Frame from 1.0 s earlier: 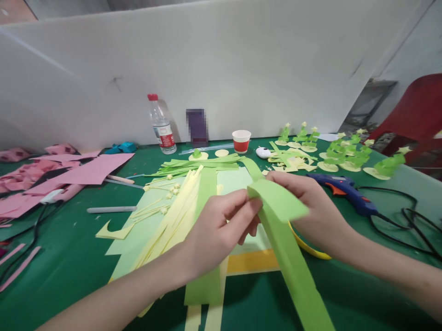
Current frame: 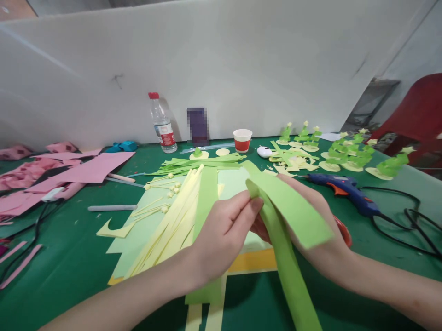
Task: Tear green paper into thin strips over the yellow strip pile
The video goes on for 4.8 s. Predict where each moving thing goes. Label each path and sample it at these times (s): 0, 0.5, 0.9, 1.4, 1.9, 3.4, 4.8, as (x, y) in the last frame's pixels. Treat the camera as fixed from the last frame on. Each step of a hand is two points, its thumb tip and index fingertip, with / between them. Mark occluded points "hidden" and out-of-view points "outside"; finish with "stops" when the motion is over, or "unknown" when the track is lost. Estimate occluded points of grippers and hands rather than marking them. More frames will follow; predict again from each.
green paper strip, torn lengthwise: (273, 216) (274, 221) (272, 209) (267, 217) (258, 218) (256, 223) (259, 220)
left hand: (263, 198)/(269, 225) (260, 198)/(257, 227) (257, 196)/(263, 222) (255, 194)/(254, 219) (249, 190)/(248, 224) (245, 189)/(243, 215) (250, 195)/(243, 219)
right hand: (260, 187)/(275, 210) (258, 187)/(273, 214) (259, 187)/(275, 216) (255, 188)/(269, 211) (258, 187)/(270, 214) (251, 193)/(267, 218) (255, 192)/(270, 220)

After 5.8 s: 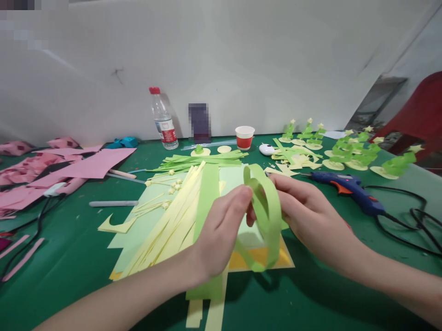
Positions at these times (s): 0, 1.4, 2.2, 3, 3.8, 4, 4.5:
green paper strip, torn lengthwise: (266, 213) (265, 213) (255, 213) (258, 213) (202, 153) (197, 148) (202, 158)
left hand: (248, 186)/(252, 220) (254, 195)/(262, 221) (255, 188)/(261, 211) (270, 204)/(268, 222) (177, 138)/(182, 141) (169, 139)/(171, 140) (174, 149)/(172, 147)
right hand: (260, 190)/(280, 213) (264, 184)/(280, 216) (248, 191)/(264, 208) (248, 195)/(255, 216) (249, 170)/(259, 174) (241, 152)/(242, 155) (232, 153)/(235, 152)

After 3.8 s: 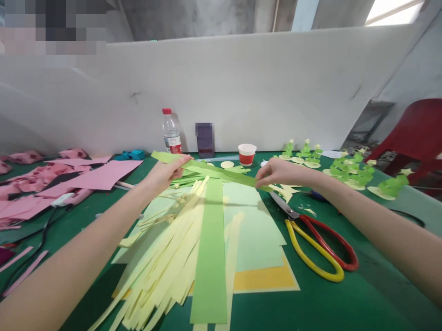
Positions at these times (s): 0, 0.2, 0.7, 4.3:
wide green paper strip: (212, 239) (212, 239) (212, 239) outside
left hand: (188, 155)/(191, 158) (179, 155)/(180, 156) (182, 164)/(180, 162) (250, 281)/(254, 260)
right hand: (254, 188)/(263, 192) (245, 169)/(246, 172) (236, 169)/(238, 168) (426, 89)/(416, 100)

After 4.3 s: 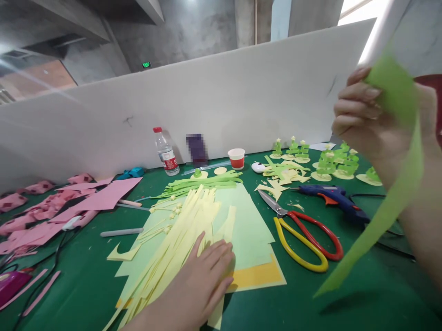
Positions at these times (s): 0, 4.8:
wide green paper strip: (407, 165) (208, 264)
left hand: (233, 280)/(240, 260) (215, 207)/(225, 193)
right hand: (356, 89)/(340, 103) (244, 222)/(245, 225)

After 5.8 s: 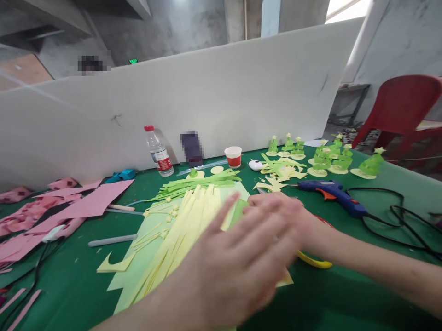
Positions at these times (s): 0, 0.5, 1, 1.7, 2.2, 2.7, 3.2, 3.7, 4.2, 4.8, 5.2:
wide green paper strip: hidden hidden (227, 320) (222, 266) (228, 269) (223, 284) (205, 290) (214, 281) (216, 280) (218, 277) (222, 281)
left hand: (277, 266)/(303, 226) (341, 299)/(313, 211) (311, 277)/(280, 195) (249, 222)/(249, 231) (255, 239)/(245, 248) (257, 242)/(247, 254) (255, 223)/(267, 243) (257, 231)/(267, 247) (258, 229)/(271, 240) (258, 232)/(273, 246) (257, 236)/(271, 254)

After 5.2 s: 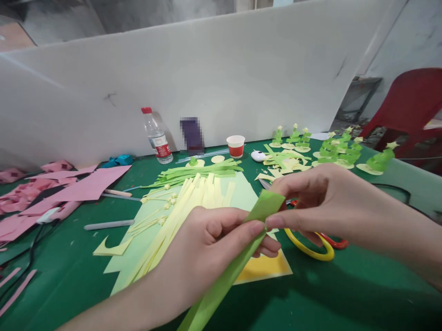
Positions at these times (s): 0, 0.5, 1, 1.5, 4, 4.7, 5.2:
wide green paper strip: (227, 274) (217, 273) (224, 264) (225, 251) (288, 143) (237, 221) (247, 225)
left hand: (267, 227)/(283, 247) (262, 219)/(273, 243) (263, 222)/(273, 249) (261, 221)/(268, 239) (180, 174)/(185, 177) (204, 219)/(225, 221) (240, 228)/(239, 244)
right hand: (261, 227)/(270, 237) (278, 171)/(277, 173) (276, 188)/(280, 192) (255, 213)/(271, 221) (356, 124)/(354, 138) (250, 218)/(265, 229) (260, 230)/(276, 246)

